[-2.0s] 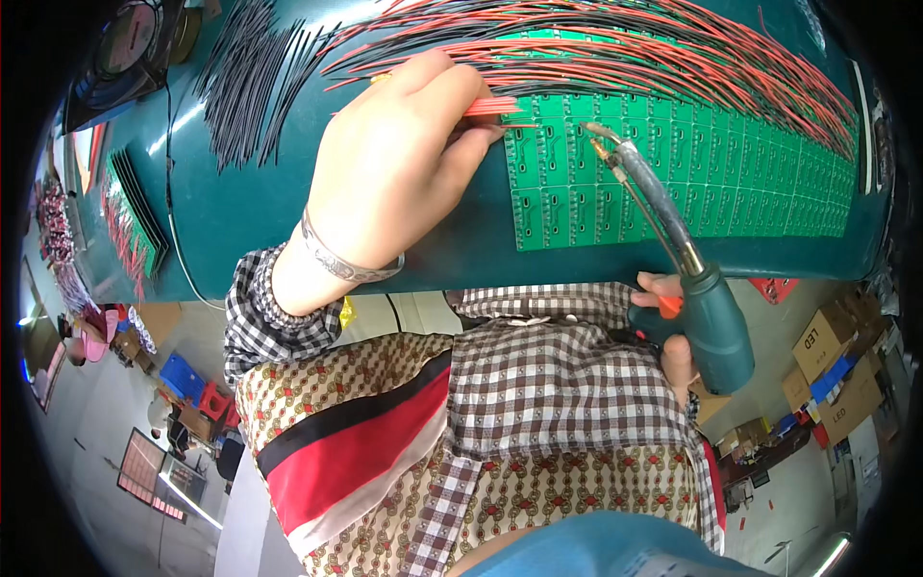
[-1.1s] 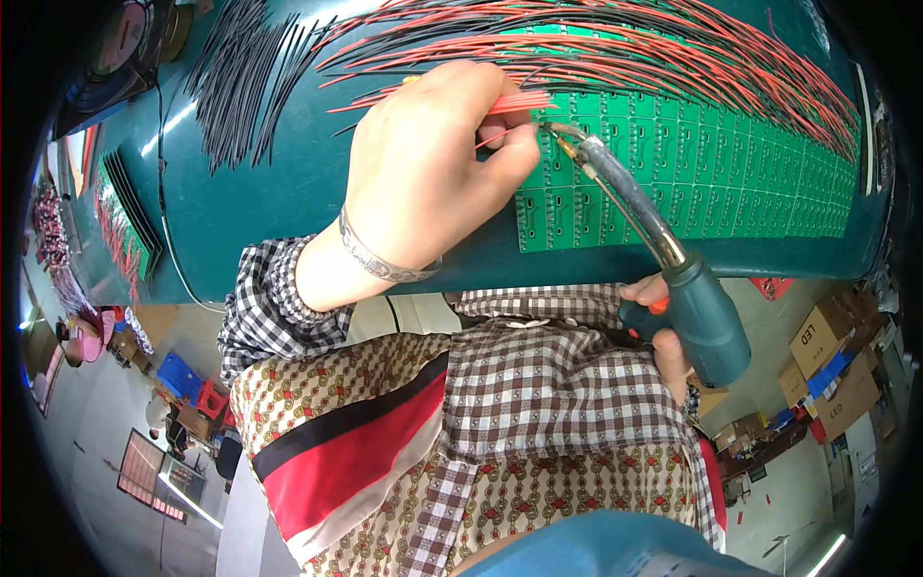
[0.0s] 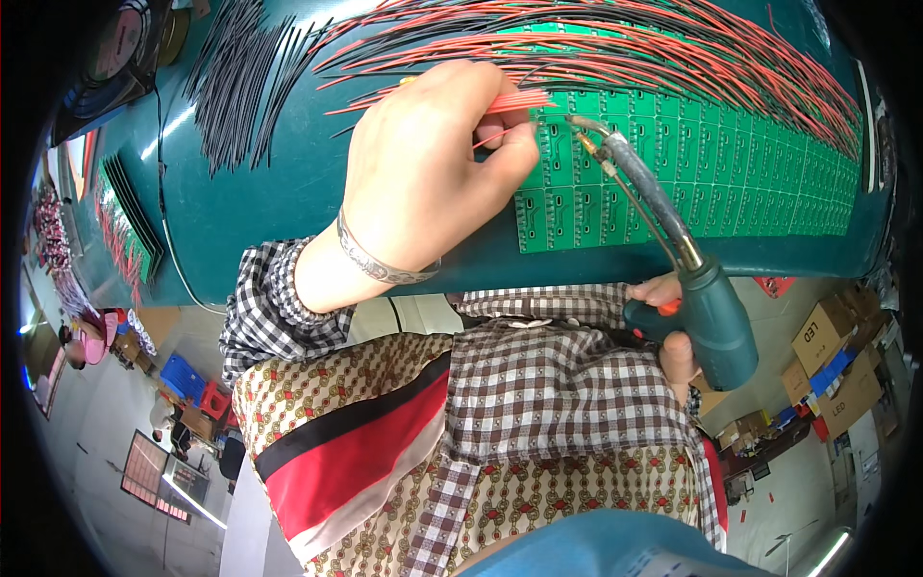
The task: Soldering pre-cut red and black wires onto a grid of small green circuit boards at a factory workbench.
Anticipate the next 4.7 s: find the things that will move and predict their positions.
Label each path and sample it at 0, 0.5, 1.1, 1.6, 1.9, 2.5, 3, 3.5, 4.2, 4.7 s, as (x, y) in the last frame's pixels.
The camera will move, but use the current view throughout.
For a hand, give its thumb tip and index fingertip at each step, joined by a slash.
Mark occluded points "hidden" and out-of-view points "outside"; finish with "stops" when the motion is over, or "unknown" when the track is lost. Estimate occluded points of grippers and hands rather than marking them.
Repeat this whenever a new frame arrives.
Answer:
teal soldering gun: (701, 281) (715, 277) (719, 280) (713, 282) (704, 283) (696, 282) (696, 279) (708, 284) (696, 279) (709, 283)
small bunch of red wires: (509, 101) (424, 100) (491, 127) (507, 137) stops
left hand: (517, 132)/(503, 110) (409, 127)/(438, 90) (494, 143)/(545, 118) (507, 147)/(554, 123) stops
right hand: (672, 352)/(653, 288) (687, 348)/(664, 282) (694, 348)/(671, 269) (685, 347)/(667, 262) (681, 351)/(661, 273) (658, 349)/(664, 284) (647, 346)/(658, 286) (675, 359)/(664, 283) (650, 346)/(655, 293) (677, 357)/(659, 298)

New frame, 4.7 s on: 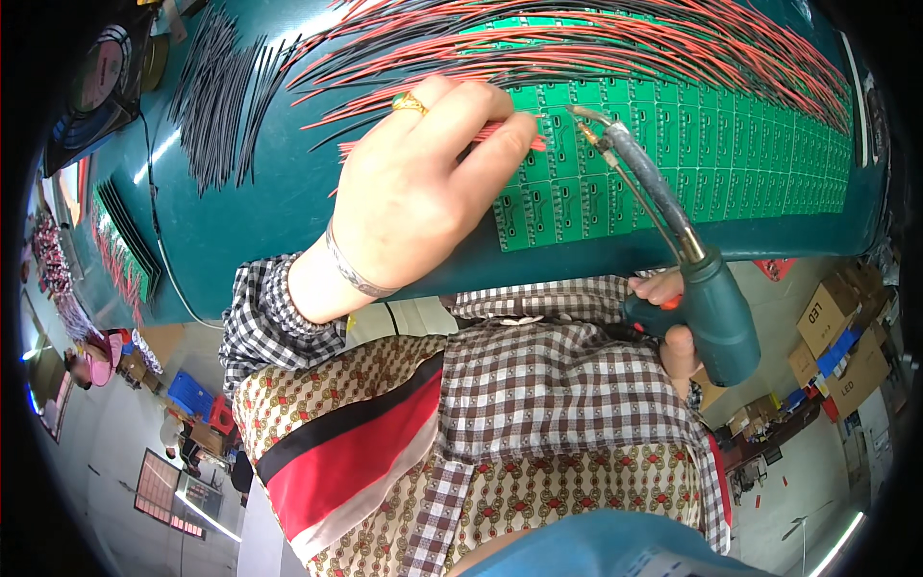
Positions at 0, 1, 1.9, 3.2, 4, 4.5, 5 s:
teal soldering gun: (702, 270) (703, 270) (710, 270) (701, 276) (691, 274) (706, 273) (730, 272)
small bunch of red wires: (486, 133) (486, 132) (480, 132) (511, 136) (512, 136) (511, 135) (541, 136)
left hand: (486, 150)/(530, 120) (483, 152)/(530, 121) (478, 147)/(525, 119) (510, 142)/(552, 117) (508, 144)/(553, 117) (510, 142)/(553, 119) (523, 137)/(590, 111)
right hand: (672, 347)/(653, 288) (675, 347)/(652, 288) (682, 343)/(656, 288) (664, 345)/(660, 282) (643, 344)/(650, 281) (678, 346)/(659, 281) (704, 339)/(676, 267)

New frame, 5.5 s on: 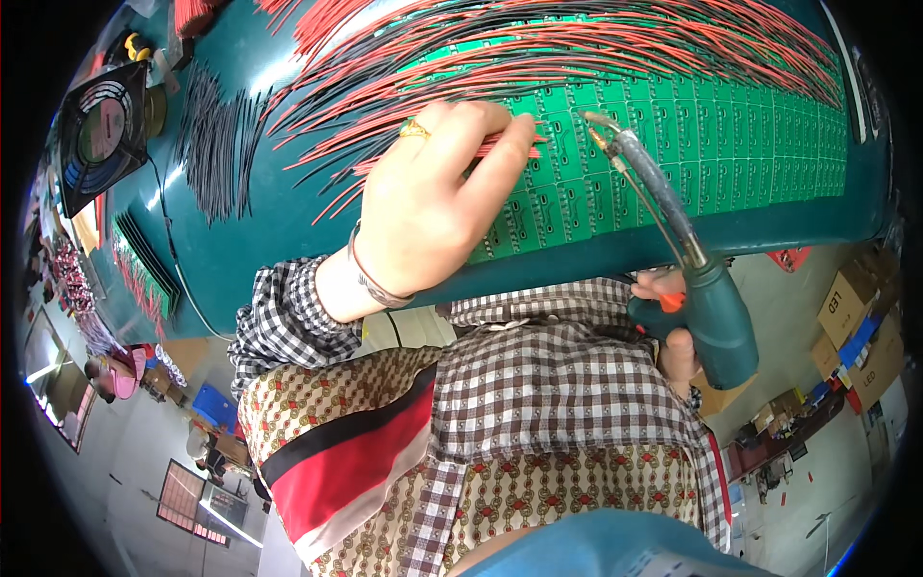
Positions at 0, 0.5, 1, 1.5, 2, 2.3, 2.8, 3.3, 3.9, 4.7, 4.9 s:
teal soldering gun: (704, 276) (686, 272) (695, 279) (704, 278) (726, 275) (715, 274) (696, 276) (688, 271) (701, 277) (718, 276) (714, 275)
small bunch of red wires: (487, 144) (498, 145) (501, 147) (498, 147) (508, 132) (504, 139) (507, 135) (510, 136) stops
left hand: (496, 151)/(531, 122) (499, 156)/(537, 125) (503, 157)/(539, 125) (500, 155)/(539, 124) (507, 150)/(561, 116) (517, 160)/(548, 118) (515, 146)/(556, 120) (519, 149)/(556, 122) (520, 148)/(558, 122) (514, 146)/(563, 112) (518, 146)/(561, 115)
right hand: (678, 344)/(657, 268) (638, 340)/(648, 284) (644, 351)/(655, 281) (664, 350)/(665, 277) (692, 345)/(675, 263) (685, 341)/(666, 260) (657, 344)/(658, 279) (642, 335)/(660, 268) (654, 346)/(659, 277) (680, 347)/(670, 264) (673, 343)/(669, 265)

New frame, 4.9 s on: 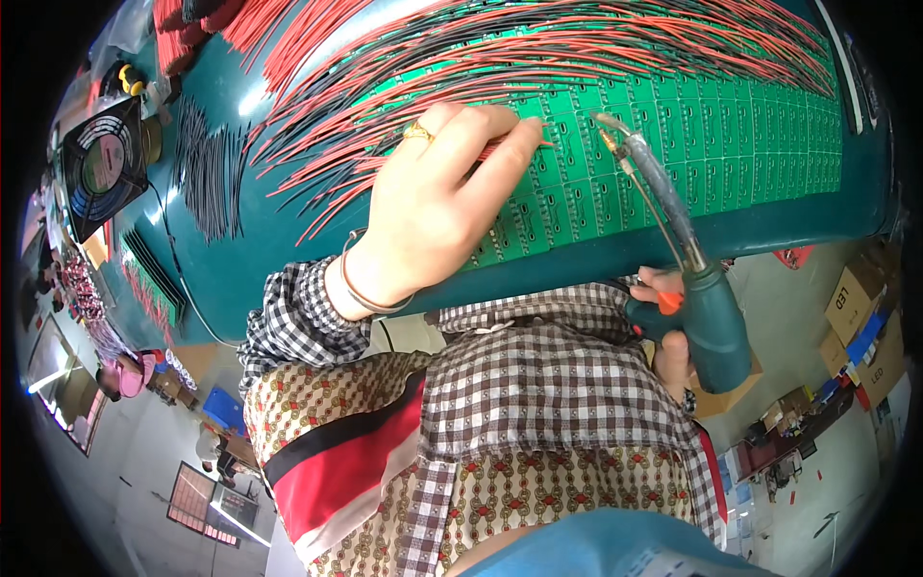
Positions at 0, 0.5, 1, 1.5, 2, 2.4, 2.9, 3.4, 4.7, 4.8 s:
teal soldering gun: (702, 278) (681, 279) (680, 279) (700, 278) (720, 275) (706, 282) (688, 283) (690, 282) (701, 284) (700, 283)
left hand: (495, 158)/(532, 126) (499, 157)/(536, 127) (503, 157)/(541, 128) (502, 157)/(539, 128) (503, 150)/(554, 112) (507, 156)/(548, 125) (511, 156)/(549, 125) stops
right hand: (659, 348)/(657, 269) (636, 342)/(643, 288) (635, 349)/(648, 289) (657, 351)/(657, 282) (683, 345)/(669, 269) (665, 354)/(659, 279) (640, 347)/(651, 288) (643, 347)/(652, 288) (652, 351)/(658, 294) (655, 352)/(660, 292)

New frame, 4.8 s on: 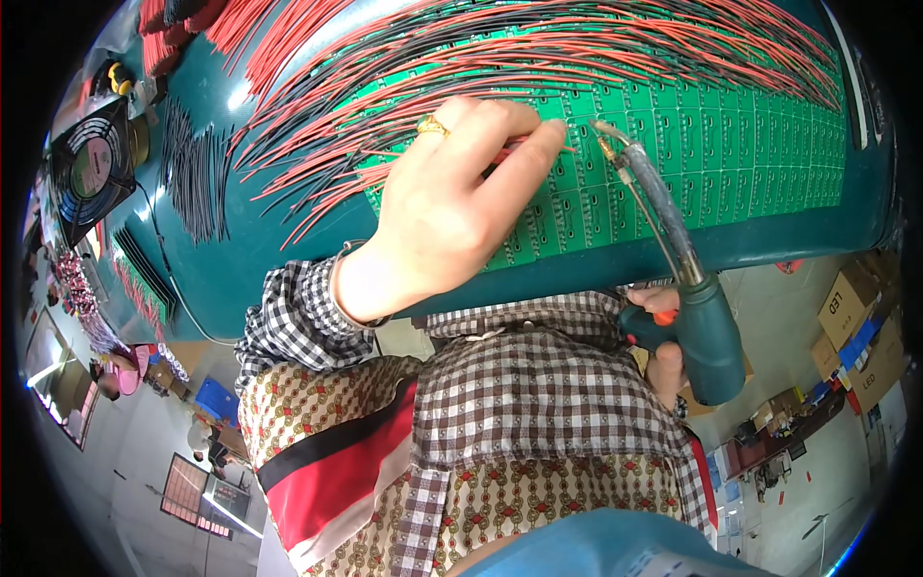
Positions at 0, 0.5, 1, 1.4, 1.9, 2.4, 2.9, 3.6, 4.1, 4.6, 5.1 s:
teal soldering gun: (698, 290) (713, 286) (714, 275) (719, 258) (721, 258) (716, 269) (722, 274) (707, 279) (693, 281) (683, 274) (680, 273)
small bunch of red wires: (508, 149) (473, 112) (332, 49) outside (421, 45) (484, 117) (487, 124) (504, 133) (514, 141) stops
left hand: (514, 155)/(556, 128) (466, 113)/(488, 82) (337, 63)/(366, 22) (340, 11)/outside (349, 26)/(349, 23) (469, 139)/(502, 105) (458, 150)/(491, 110) (512, 141)/(548, 115) (517, 146)/(553, 122) (519, 144)/(552, 119) unknown
right hand: (650, 358)/(657, 297) (677, 363)/(660, 292) (681, 345)/(659, 278) (697, 331)/(674, 261) (698, 332)/(691, 239) (690, 345)/(677, 255) (690, 351)/(677, 267) (675, 348)/(662, 270) (645, 350)/(654, 283) (632, 341)/(647, 277) (631, 342)/(646, 277)

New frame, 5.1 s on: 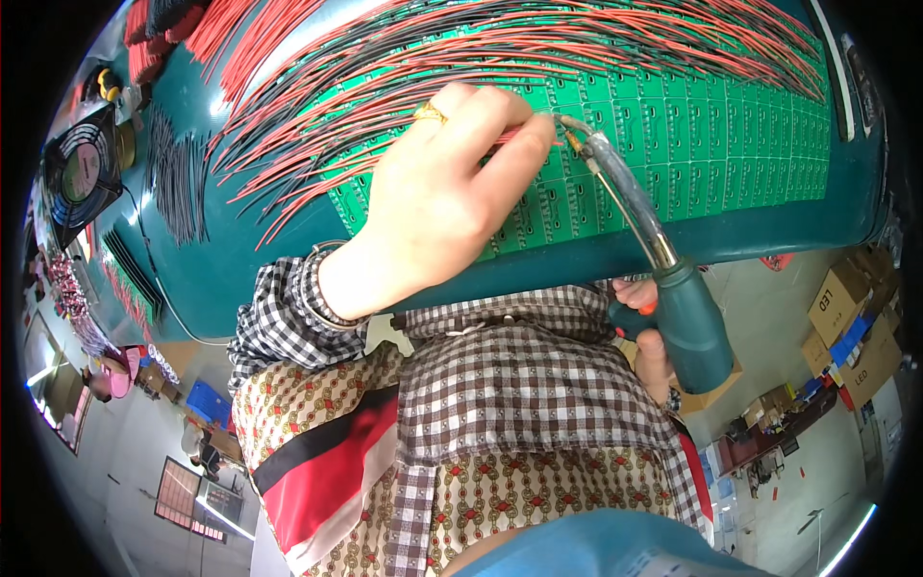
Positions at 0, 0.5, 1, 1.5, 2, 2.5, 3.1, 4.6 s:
teal soldering gun: (675, 277) (695, 281) (710, 280) (705, 282) (691, 287) (681, 287) (671, 284) (691, 292)
small bunch of red wires: (502, 136) (501, 136) (470, 128) (503, 129) (504, 134) (505, 139) (503, 140) (494, 140)
right hand: (623, 348)/(639, 281) (646, 351)/(647, 286) (675, 349)/(664, 274) (671, 352)/(662, 269) (645, 356)/(648, 284) (627, 352)/(643, 290) (617, 348)/(642, 285) (651, 368)/(642, 301)

